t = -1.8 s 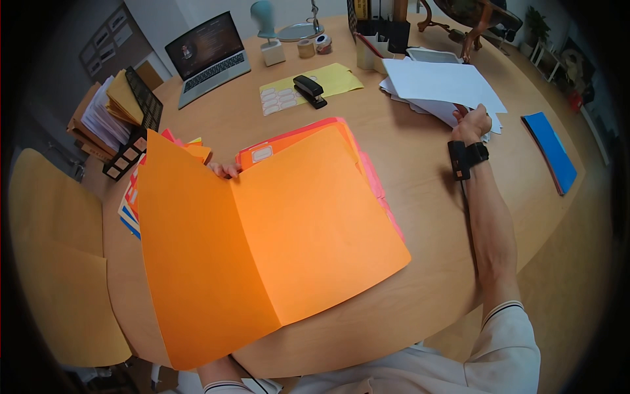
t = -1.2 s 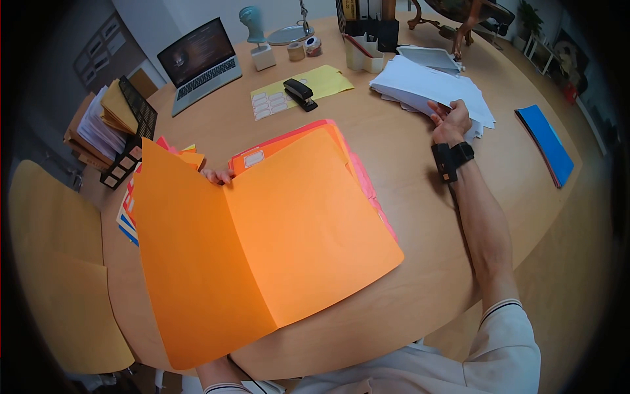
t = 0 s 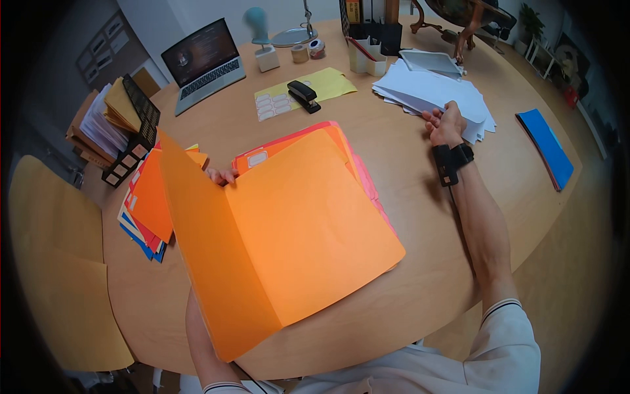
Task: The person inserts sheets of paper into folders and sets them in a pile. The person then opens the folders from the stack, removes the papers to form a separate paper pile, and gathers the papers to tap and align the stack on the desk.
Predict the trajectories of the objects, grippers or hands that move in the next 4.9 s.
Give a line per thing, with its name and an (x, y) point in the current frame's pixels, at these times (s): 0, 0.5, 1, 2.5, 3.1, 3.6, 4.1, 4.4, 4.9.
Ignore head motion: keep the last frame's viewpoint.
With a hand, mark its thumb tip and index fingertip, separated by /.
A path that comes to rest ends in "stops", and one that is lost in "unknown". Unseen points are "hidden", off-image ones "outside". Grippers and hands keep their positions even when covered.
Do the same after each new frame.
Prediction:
orange folder: (276, 241) (273, 240) (313, 210) (286, 149) (223, 120) (155, 149) (160, 185) stops
left hand: (190, 176)/(213, 184) (190, 175)/(214, 185) (203, 164)/(216, 173) (227, 169)/(232, 158) (205, 166)/(211, 162) (144, 186)/(143, 182) (143, 218)/(130, 220) (153, 192)/(141, 189) (280, 198)/(269, 167)
right hand: (446, 105)/(441, 109) (422, 92)/(418, 106) (355, 122)/(356, 146) (351, 133)/(353, 142) (345, 126)/(338, 122) (352, 132)/(349, 134) (351, 132)/(349, 135) (354, 132)/(349, 133) (358, 141)/(348, 134)

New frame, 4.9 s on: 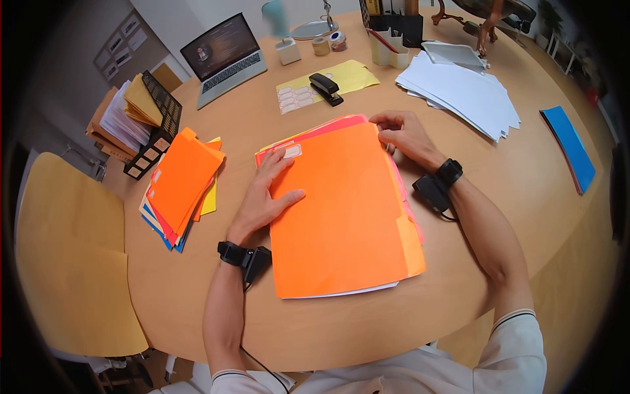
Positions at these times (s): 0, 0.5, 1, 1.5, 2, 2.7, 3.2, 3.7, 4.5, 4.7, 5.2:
orange folder: (342, 212) (341, 206) (335, 203) (317, 202) (320, 198) (337, 207) (340, 209) (317, 217) (278, 229) stops
white paper sheets: hidden hidden hidden (371, 230) (371, 230) (401, 266) (401, 248) (374, 209) (339, 211) (339, 210) (341, 205)
left hand: (300, 191)/(290, 161) (305, 196)/(280, 151) (300, 191)/(272, 147) (263, 154)/(263, 138) (271, 146)/(277, 134) (268, 184)/(285, 178) (293, 131)/(300, 131) (265, 140)/(274, 148) (228, 166)/(241, 166) (226, 167)/(242, 162) (226, 168)/(242, 160)
right hand: (380, 135)/(370, 128) (364, 138)/(370, 109) (353, 172)/(331, 153) (359, 180)/(323, 172) (353, 182)/(324, 163) (353, 186)/(343, 164) (354, 188)/(346, 167) (359, 161)/(347, 155) (361, 159)/(362, 130) (362, 157)/(365, 135) (367, 148)/(374, 132)

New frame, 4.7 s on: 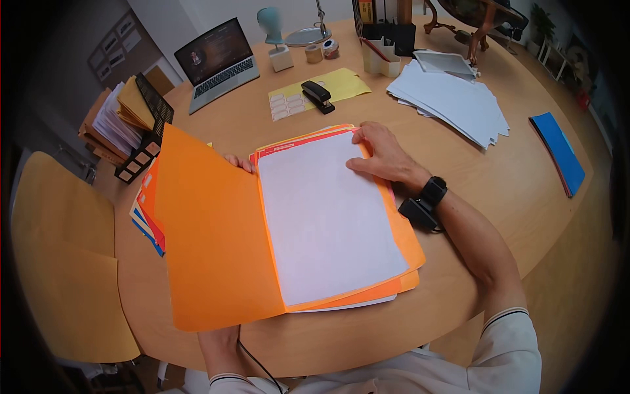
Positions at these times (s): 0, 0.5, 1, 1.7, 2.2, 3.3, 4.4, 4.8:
orange folder: (269, 236) (271, 235) (272, 236) (285, 230) (289, 224) (314, 184) (316, 187) (296, 139)
white paper sheets: (330, 217) (333, 212) (339, 179) (375, 146) (443, 90) (448, 100) stops
left hand: (219, 173)/(234, 168) (218, 174)/(234, 166) (216, 181)/(230, 171) (217, 178)/(230, 177) (219, 178)/(231, 172) (237, 156)/(236, 159) (244, 158)/(232, 151) (235, 156)/(236, 146)
right hand: (353, 165)/(356, 143) (358, 156)/(364, 140) (377, 134)/(387, 110) (422, 109)/(413, 110) (478, 100)/(473, 99) (410, 97)/(411, 117) (372, 168)/(383, 158) (362, 132)/(367, 131)

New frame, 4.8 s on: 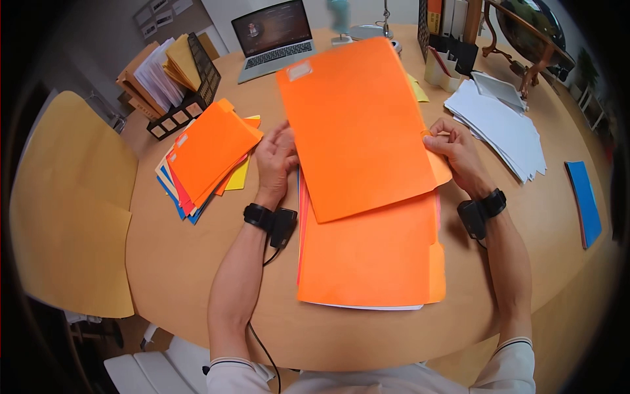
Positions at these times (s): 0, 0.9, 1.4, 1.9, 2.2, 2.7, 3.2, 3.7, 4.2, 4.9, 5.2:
orange folder: (359, 130) (215, 144) (215, 150) stops
orange folder: (369, 246) (369, 246) (369, 246) (397, 217) (396, 217) (397, 222) (398, 228) (401, 216) (401, 216) (399, 214) (400, 206)
left hand: (292, 133)/(292, 124) (195, 159)/(183, 159) (323, 162)/(319, 138) (349, 174)/(341, 146) (343, 168)/(335, 147) (334, 162)/(329, 148) (328, 157)/(325, 149) (315, 137)/(316, 137) (295, 135)/(296, 136) (329, 157)/(323, 142) (339, 166)/(329, 144)
right hand: (424, 140)/(428, 140) (430, 145)/(426, 139) (425, 149)/(423, 142) (418, 150)/(424, 145) (417, 150)/(423, 147) (418, 150)/(422, 148) (416, 143)/(421, 128) (328, 324)/(303, 296) (314, 325)/(293, 311) (421, 147)/(423, 146) (432, 150)/(428, 150)

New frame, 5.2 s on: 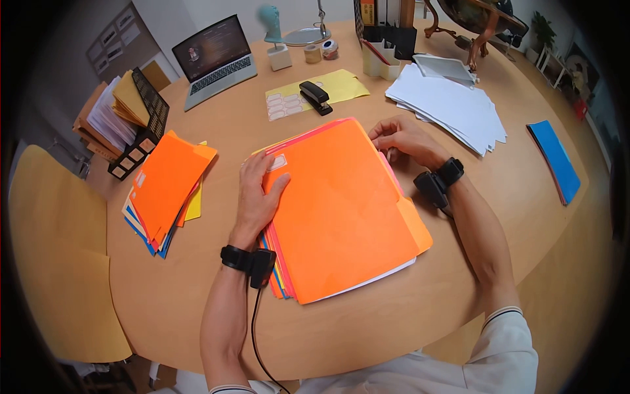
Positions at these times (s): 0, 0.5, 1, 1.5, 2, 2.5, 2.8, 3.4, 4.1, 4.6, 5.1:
orange folder: (340, 210) (342, 207) (340, 205) (324, 201) (295, 215) (267, 234) (269, 245) (271, 247) (274, 244) (281, 246) (285, 247)
white paper sheets: hidden hidden hidden (391, 245) (354, 237) (329, 227) (333, 214) (341, 202) (337, 191) (367, 157) (433, 108)
left hand: (284, 178)/(271, 158) (284, 177)/(271, 159) (281, 176)/(268, 157) (268, 166)/(262, 152) (265, 155)/(269, 139) (245, 162)/(253, 163) (260, 77)/(270, 74) (219, 181)/(235, 175) (220, 184)/(236, 179) (218, 180)/(235, 176) (218, 179)/(234, 177)
right hand: (374, 144)/(371, 145) (375, 142)/(371, 143) (368, 146)/(374, 140) (337, 182)/(317, 153) (334, 209)/(292, 173) (332, 199)/(314, 173) (349, 149)/(362, 122) (377, 132)/(374, 125) (369, 143)/(368, 145) (415, 116)/(406, 116) (482, 106)/(478, 104)

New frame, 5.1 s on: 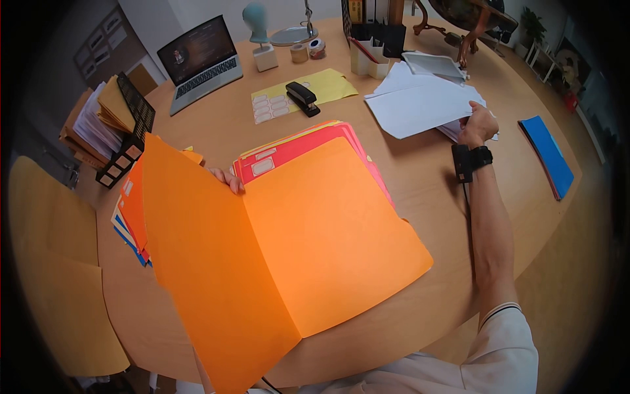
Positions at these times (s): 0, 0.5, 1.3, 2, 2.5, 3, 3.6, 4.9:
orange folder: (274, 261) (272, 261) (279, 261) (304, 178) (318, 199) (311, 187) (273, 113) (161, 171)
white paper sheets: (423, 106) (434, 96) (432, 96) (439, 102) stops
left hand: (204, 187)/(220, 185) (203, 188)/(221, 186) (208, 191)/(219, 198) (200, 170)/(213, 180) (213, 167)/(214, 173) (232, 166)/(208, 152) (227, 166)/(229, 167) (141, 186)/(138, 184)
right hand: (474, 104)/(469, 102) (478, 103)/(474, 103) (459, 107)/(456, 101) (369, 124)/(370, 140) (372, 157)/(389, 162) (368, 169)/(380, 169) (359, 120)/(347, 121) (355, 148)/(350, 139)

